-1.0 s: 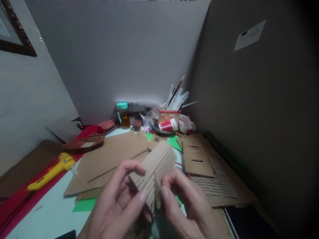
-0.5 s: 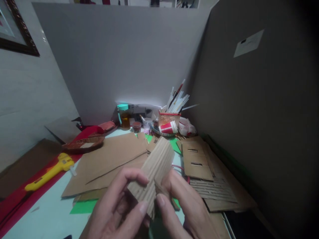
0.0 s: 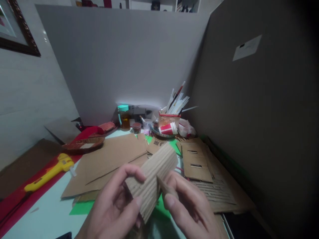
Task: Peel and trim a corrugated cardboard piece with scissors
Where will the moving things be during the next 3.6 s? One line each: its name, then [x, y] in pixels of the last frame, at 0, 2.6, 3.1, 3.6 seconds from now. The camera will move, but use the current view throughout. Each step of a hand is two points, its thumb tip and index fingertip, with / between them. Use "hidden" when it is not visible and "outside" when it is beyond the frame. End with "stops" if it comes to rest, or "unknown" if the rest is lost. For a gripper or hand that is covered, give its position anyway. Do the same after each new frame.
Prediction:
corrugated cardboard piece: [153, 178] [154, 186] hidden hidden
left hand: [148, 187]/[140, 180] [158, 201]/[168, 203] unknown
right hand: [168, 193]/[173, 211] [241, 215]/[234, 237] unknown

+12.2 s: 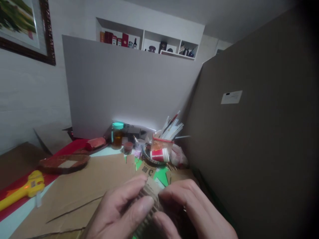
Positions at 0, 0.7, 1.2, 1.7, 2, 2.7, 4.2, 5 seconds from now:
corrugated cardboard piece: hidden hidden [153, 204] [157, 212] [155, 210] [157, 213] [159, 213] [148, 212]

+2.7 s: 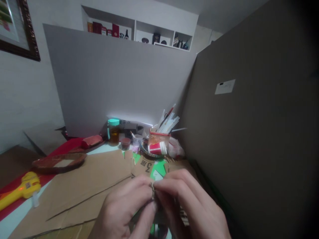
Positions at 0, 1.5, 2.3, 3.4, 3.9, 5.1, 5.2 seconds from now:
corrugated cardboard piece: [156, 199] [157, 199] [147, 199] [152, 200] [146, 208] [156, 204] [156, 202]
right hand: [163, 190]/[156, 192] [171, 185]/[167, 193] [166, 180]/[163, 189] [169, 176]/[167, 186] [163, 179]/[161, 190] [163, 198]/[158, 199] [160, 198]/[160, 203]

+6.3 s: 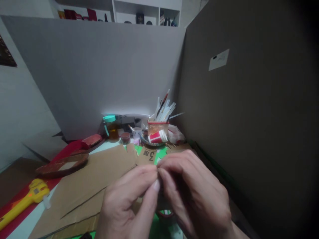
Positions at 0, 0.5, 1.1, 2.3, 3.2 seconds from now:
corrugated cardboard piece: [161, 194] [167, 190] [165, 193] [164, 200] [156, 186]
left hand: [156, 183]/[181, 179] [156, 177]/[172, 170] [156, 180]/[176, 175] [159, 176]/[158, 185] [155, 170]/[157, 186]
right hand: [166, 174]/[158, 177] [178, 166]/[171, 170] [170, 168]/[165, 173] [171, 180]/[160, 171] [162, 183]/[156, 184]

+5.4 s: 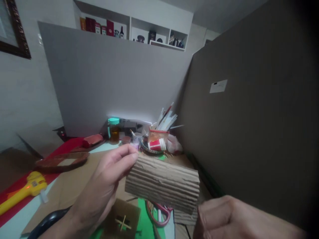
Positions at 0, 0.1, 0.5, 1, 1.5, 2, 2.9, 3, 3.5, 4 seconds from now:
corrugated cardboard piece: [162, 183] [162, 188] [166, 186] [170, 191] [160, 178] [160, 180] [162, 185] [161, 185] [160, 180] [153, 191]
left hand: [143, 152]/[142, 161] [144, 152]/[144, 164] [159, 166]/[159, 173] [160, 175]/[158, 175] [160, 168]/[160, 176] [162, 177]/[161, 182] [164, 169]/[166, 166] [161, 168]/[165, 161] [150, 157]/[154, 151] [157, 163]/[162, 164]

